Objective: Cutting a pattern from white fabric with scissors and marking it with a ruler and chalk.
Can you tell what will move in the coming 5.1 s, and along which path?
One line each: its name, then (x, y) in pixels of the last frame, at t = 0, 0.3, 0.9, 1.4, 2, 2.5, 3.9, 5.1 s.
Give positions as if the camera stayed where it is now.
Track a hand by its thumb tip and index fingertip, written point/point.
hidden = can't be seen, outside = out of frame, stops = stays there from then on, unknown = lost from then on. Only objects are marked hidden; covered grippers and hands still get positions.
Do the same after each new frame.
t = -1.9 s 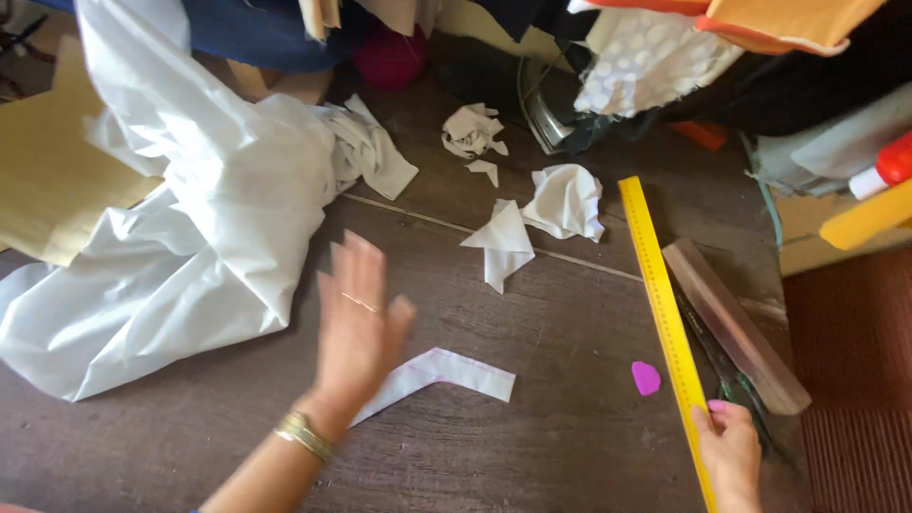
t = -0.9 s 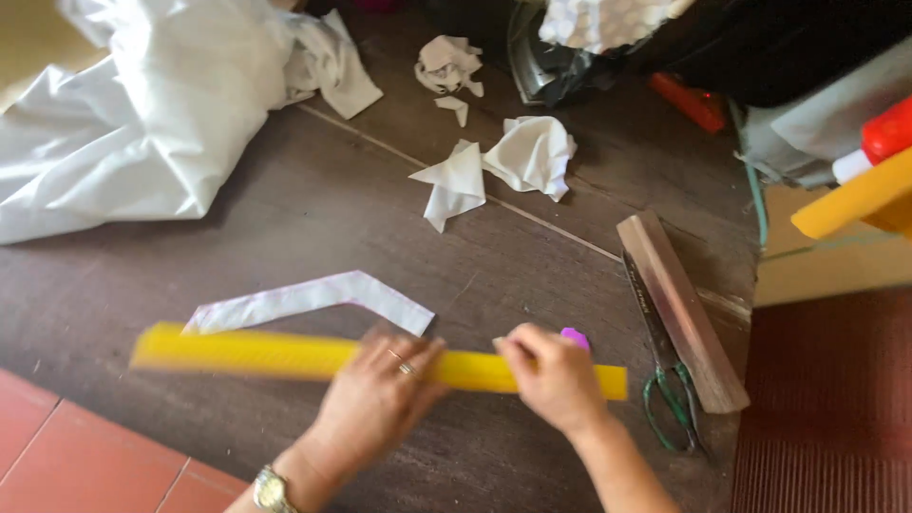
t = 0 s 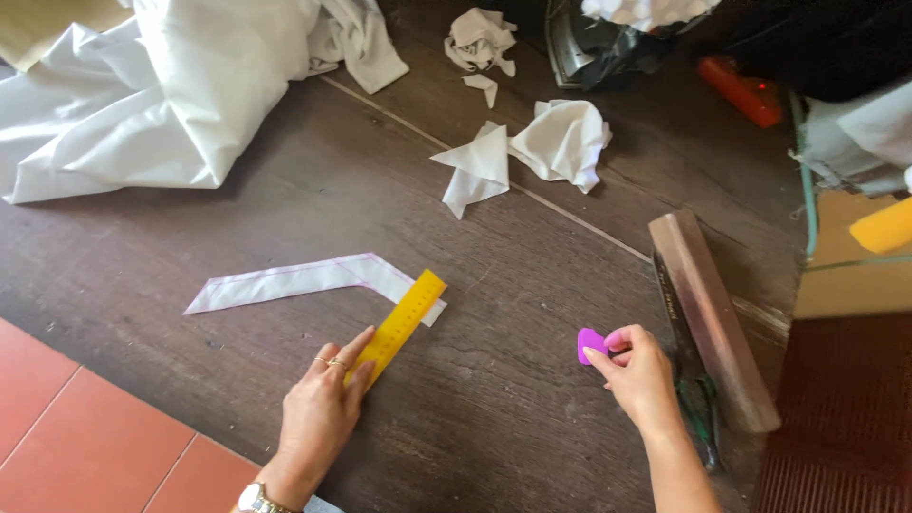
yellow ruler: (356, 376) (349, 390) (342, 396) (344, 396) (348, 398) (349, 398) (356, 413) (363, 395)
pink tailor's chalk: (591, 345) (589, 349) (469, 315) (464, 314) (460, 316) (452, 317) (562, 278) (562, 278)
left hand: (368, 368)/(368, 330) (371, 375)/(369, 337) (370, 381)/(369, 345) (371, 384)/(369, 347) (373, 386)/(370, 348) (374, 384)/(371, 350) (490, 409)/(500, 403) (330, 272)/(317, 241)
right hand: (586, 352)/(605, 346) (582, 351)/(594, 347) (471, 319)/(474, 318) (464, 314)/(472, 310) (458, 314)/(468, 306) (449, 315)/(458, 307) (538, 355)/(538, 342) (483, 407)/(511, 394)

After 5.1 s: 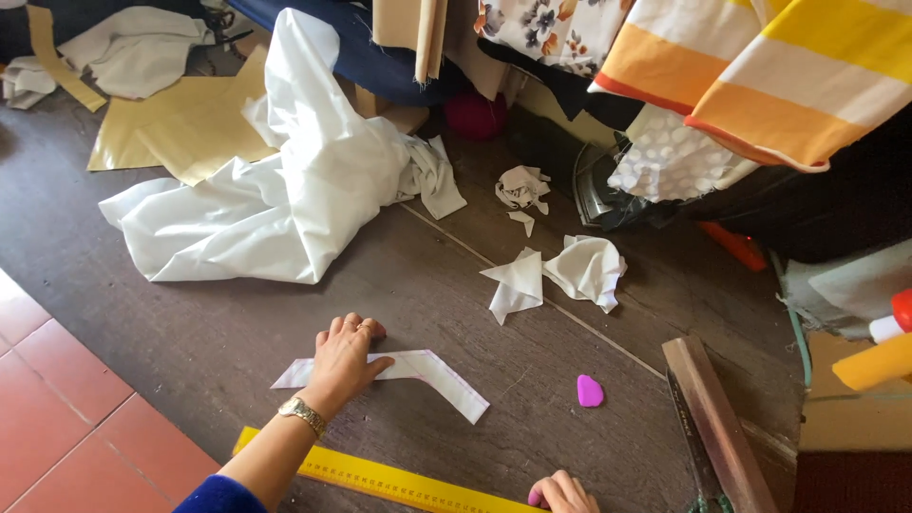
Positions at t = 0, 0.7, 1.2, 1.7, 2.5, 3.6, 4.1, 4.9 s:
yellow ruler: (406, 489) (558, 458) (656, 438) (644, 379) (644, 427) stops
angled white fabric strip: (399, 365) (399, 365) (404, 361) (403, 358) (19, 81) outside stops
large white fabric sheet: (285, 192) (285, 192) (285, 192) (285, 192) (285, 197) (316, 235) stops
tan paper pattern piece: (207, 125) (207, 125) (207, 125) (207, 125) (207, 125) (223, 101) (203, 129) outside
left hand: (389, 368)/(382, 340) (280, 243)/(269, 228) (398, 347)/(394, 330) (401, 361)/(392, 353) outside (196, 179)/(219, 151) (174, 169)/(190, 163) (76, 113)/(95, 85)

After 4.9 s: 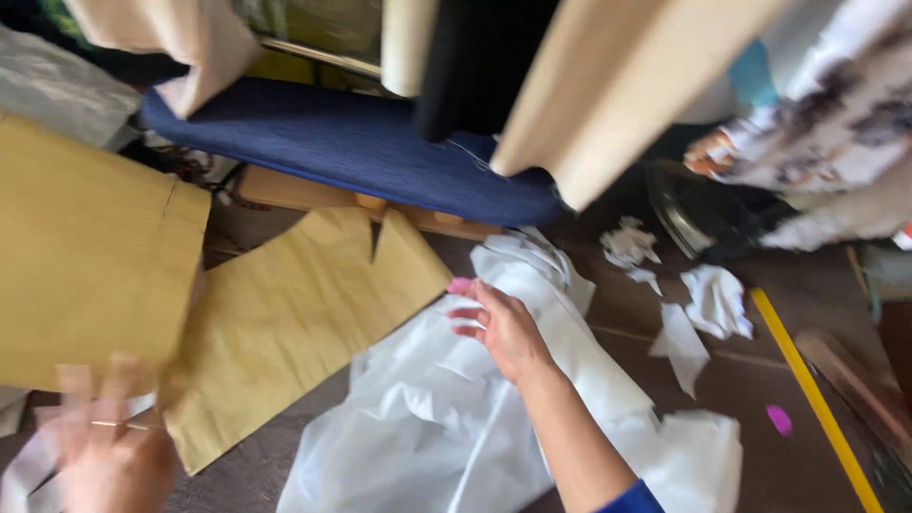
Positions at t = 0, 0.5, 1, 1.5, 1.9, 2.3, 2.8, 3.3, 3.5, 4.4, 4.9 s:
large white fabric sheet: (477, 420) (477, 420) (477, 420) (488, 395) (526, 397) (512, 393) (467, 390) (502, 406) (512, 410) (496, 384) (428, 351)
tan paper pattern piece: (88, 256) (282, 331) stops
left hand: (165, 428)/(181, 382) (444, 461)/(436, 397) outside/(484, 449) outside/(491, 448) outside/(526, 419) (579, 433)/(551, 393) (580, 374)/(547, 373) (703, 400)/(694, 424) (739, 434)/(705, 421) (479, 426)/(476, 410) (382, 383)/(368, 359)
right hand: (478, 286)/(454, 289) (825, 466)/(807, 449) (786, 482)/(779, 443) (769, 494)/(750, 466) outside/(837, 512) (845, 512)/(830, 493) (723, 430)/(705, 417) (672, 461)/(713, 400) (722, 418)/(720, 400) (761, 500)/(748, 486) (729, 434)/(709, 398)

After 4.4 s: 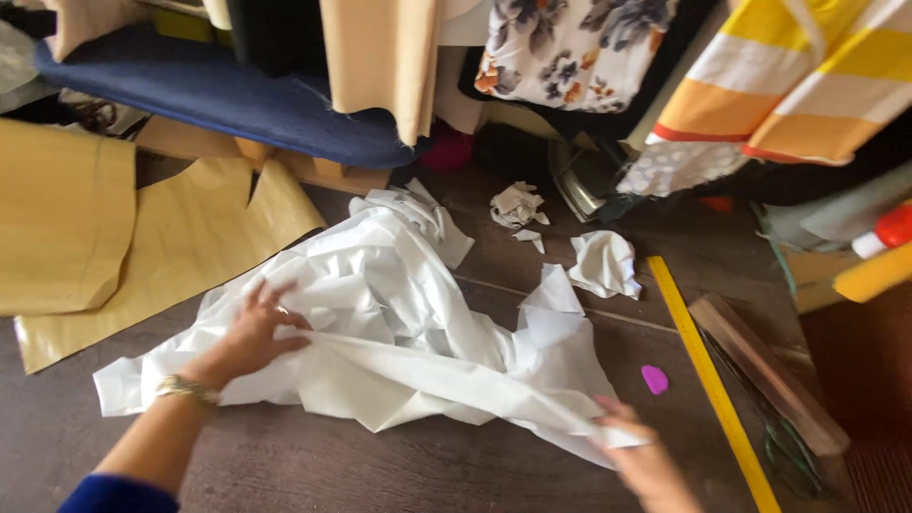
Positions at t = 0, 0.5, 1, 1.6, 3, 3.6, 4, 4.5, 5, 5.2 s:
large white fabric sheet: (378, 335) (295, 291) (284, 331) (296, 377) (325, 353) (324, 350) (314, 355) (340, 347) (336, 347) (330, 341)
small pointed white fabric scrap: (553, 289) (553, 289) (553, 289) (553, 289) (613, 254) (654, 265) stops
left hand: (306, 345)/(308, 331) (149, 260)/(147, 242) (39, 471)/(71, 436) outside (380, 261)/(373, 255) (388, 234)/(377, 235) (391, 243)/(386, 240) (413, 243)/(409, 237) (421, 255)/(424, 244) (379, 254)/(381, 226)
right hand: (594, 438)/(586, 426) (521, 346)/(510, 314) (602, 401)/(573, 399) outside/(542, 504) (626, 251)/(635, 249) (689, 267)/(697, 253) (513, 265)/(517, 244) (582, 291)/(583, 278) (512, 302)/(497, 289) (515, 289)/(504, 268)

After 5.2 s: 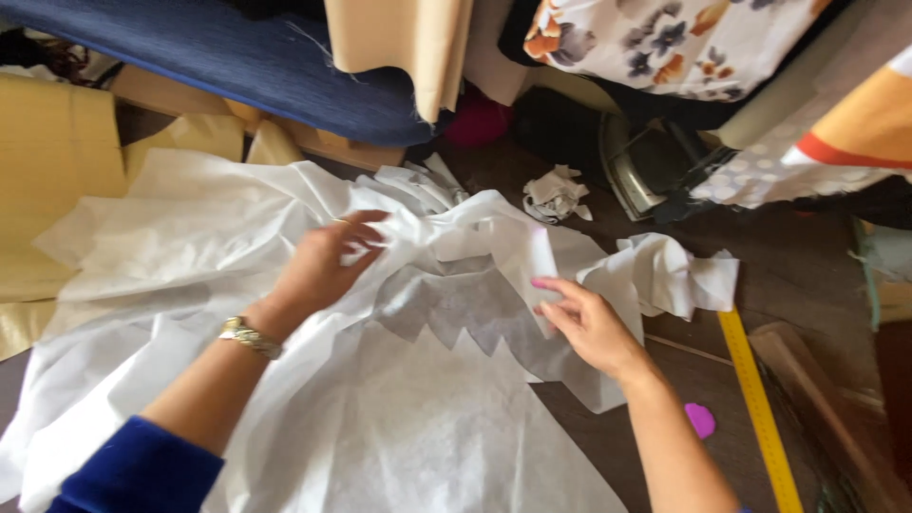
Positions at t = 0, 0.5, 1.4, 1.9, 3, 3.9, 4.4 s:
large white fabric sheet: (321, 349) (308, 346) (346, 316) (332, 340) (336, 370) stops
left hand: (381, 255)/(385, 220) (284, 279)/(276, 245) (406, 402)/(408, 358) (427, 447)/(421, 386) outside/(538, 512) (414, 488)/(410, 428) (359, 455)/(345, 395)
right hand: (545, 310)/(534, 280) (550, 320)/(538, 298) (658, 346)/(664, 346) (664, 386)/(668, 368) (549, 510)/(564, 461) (550, 511)/(566, 461) (555, 504)/(570, 455)

